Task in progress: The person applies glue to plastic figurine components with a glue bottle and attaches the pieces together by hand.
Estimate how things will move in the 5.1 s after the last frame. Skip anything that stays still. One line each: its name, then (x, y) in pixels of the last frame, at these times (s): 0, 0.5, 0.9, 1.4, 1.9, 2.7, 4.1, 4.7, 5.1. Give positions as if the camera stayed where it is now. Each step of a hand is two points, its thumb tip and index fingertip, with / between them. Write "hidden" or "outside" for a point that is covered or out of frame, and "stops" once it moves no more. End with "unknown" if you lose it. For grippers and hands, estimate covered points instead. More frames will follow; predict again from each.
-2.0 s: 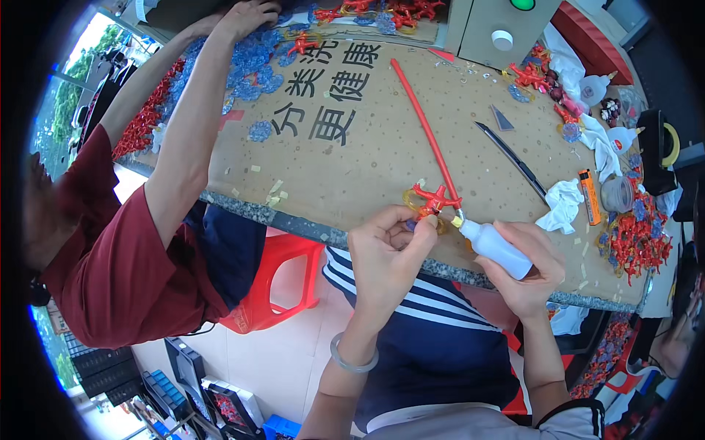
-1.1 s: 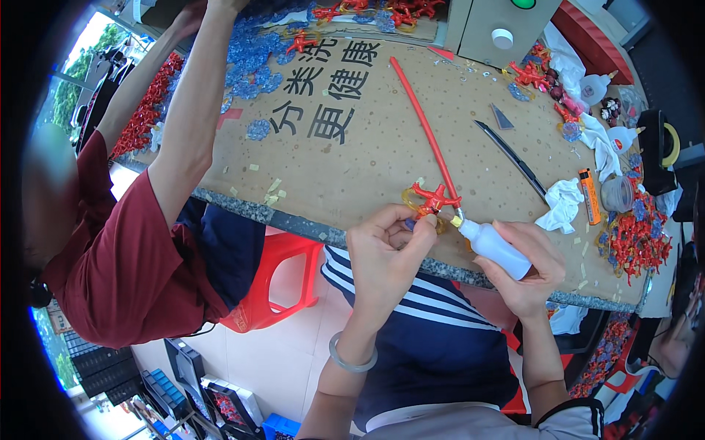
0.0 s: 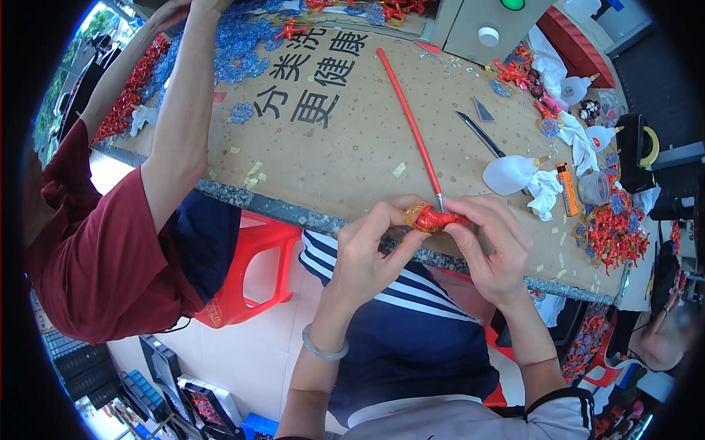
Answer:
red horse figurine with amber and blue base: (430, 219) (440, 211) (438, 212) (430, 207) (432, 196) (422, 192) stops
left hand: (419, 227)/(405, 219) (429, 226)/(423, 211) (423, 222)/(422, 212) (418, 220)/(421, 216) (423, 200)/(425, 203) (416, 196)/(418, 201) (409, 203)/(411, 202) stops
right hand: (453, 226)/(459, 199) (457, 222)/(456, 208) (453, 223)/(454, 209) (447, 217)/(448, 206) (446, 202)/(444, 194) (438, 190)/(438, 192) (434, 204)/(440, 197) unknown

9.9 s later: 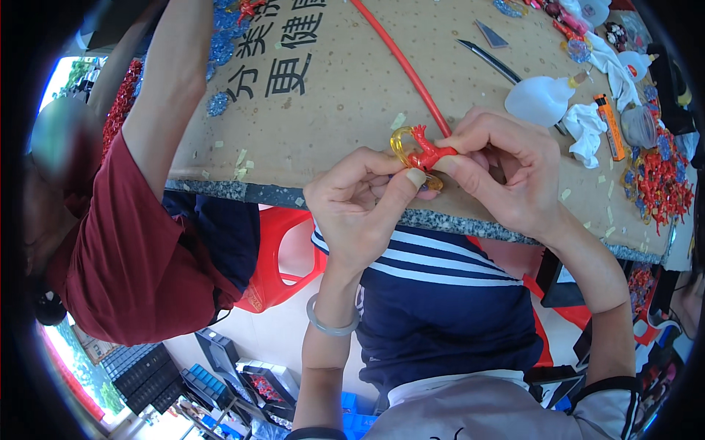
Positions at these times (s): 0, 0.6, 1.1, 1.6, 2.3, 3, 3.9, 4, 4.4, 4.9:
red horse figurine with amber and blue base: (421, 154) (416, 157) (430, 146) (434, 146) (435, 153) (434, 157) (429, 151) (431, 154) (430, 155) (425, 156)
right hand: (448, 162)/(449, 156) (442, 165)/(451, 164) (459, 151)/(452, 141) (460, 153)/(455, 139) (453, 164)/(450, 150) (456, 170)/(452, 154) (447, 164)/(444, 151) (448, 166)/(445, 155) stops

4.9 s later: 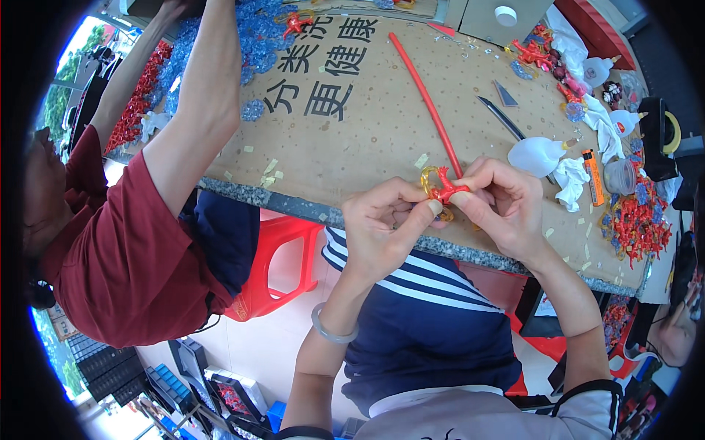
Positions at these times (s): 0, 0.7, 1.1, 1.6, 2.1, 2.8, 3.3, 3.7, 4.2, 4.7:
red horse figurine with amber and blue base: (441, 190) (441, 187) (442, 192) (440, 185) (429, 199) (438, 192) (435, 188) (433, 191) (436, 194) (437, 203)
left hand: (430, 201)/(434, 200) (430, 200)/(434, 201) (430, 205)/(433, 205) (429, 199)/(431, 197) (421, 214)/(420, 210) (429, 204)/(431, 203) (429, 202)/(430, 199) (424, 205)/(426, 201) (428, 206)/(430, 203) (426, 208)/(429, 208)
right hand: (456, 197)/(458, 194) (456, 194)/(458, 194) (458, 198)/(460, 197) (457, 193)/(461, 194) (449, 209)/(459, 208) (456, 200)/(461, 200) (455, 196)/(457, 196) (456, 202)/(457, 199) (457, 206)/(463, 201) (455, 209)/(462, 207)

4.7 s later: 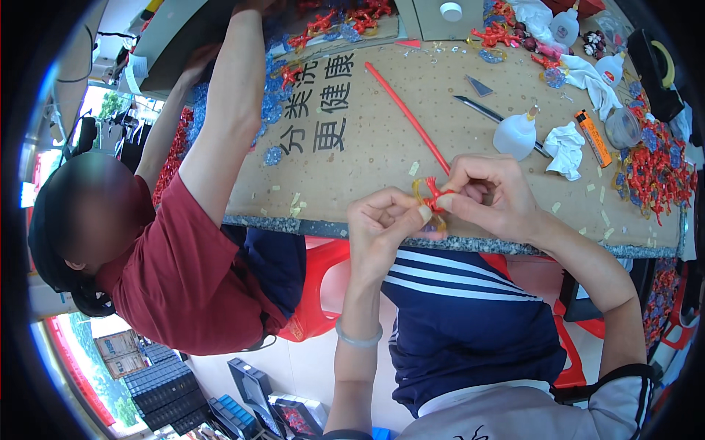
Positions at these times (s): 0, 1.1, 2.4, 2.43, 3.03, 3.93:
red horse figurine with amber and blue base: (431, 202) (432, 220) (420, 213) (419, 212) (427, 205) (436, 203)
left hand: (422, 209)/(425, 209) (435, 232)/(429, 202) (421, 227)/(395, 206) (419, 226)/(391, 204) (412, 216)/(397, 203) (413, 202)/(409, 189)
right hand: (447, 204)/(454, 202) (448, 200)/(441, 196) (437, 211)/(440, 200) (438, 212)/(440, 202) (448, 213)/(458, 211) (452, 214)/(478, 215)

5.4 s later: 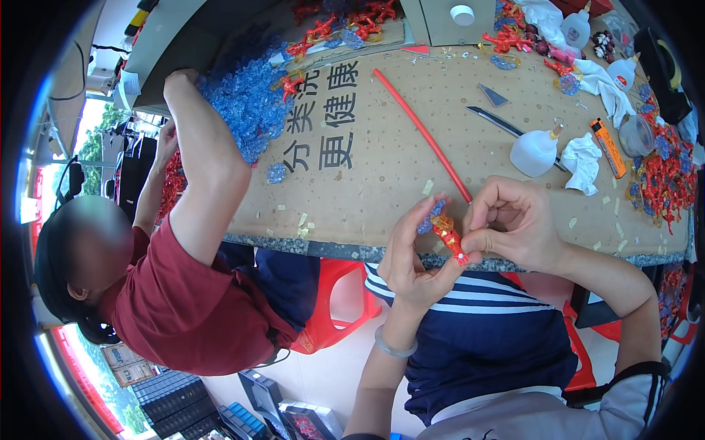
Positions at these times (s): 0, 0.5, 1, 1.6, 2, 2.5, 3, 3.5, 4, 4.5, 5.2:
red horse figurine with amber and blue base: (445, 231) (447, 242) (451, 239) (398, 292) (402, 346) (404, 357) (437, 373) (442, 383) (458, 355) (459, 348) (449, 332)
left hand: (481, 250)/(425, 201) (476, 252)/(427, 213) (474, 247)/(426, 210) (347, 328)/(435, 256) (354, 370)/(432, 317) (360, 375)/(430, 336) (402, 403)/(457, 346) (425, 413)/(462, 356) (473, 357)/(434, 351) (468, 347)/(431, 345) (461, 330)/(421, 329)
right hand: (466, 242)/(476, 225) (467, 220)/(463, 224) (471, 217)/(467, 220) (482, 232)/(481, 233) (483, 227)/(482, 225) (569, 320)/(573, 305) unknown

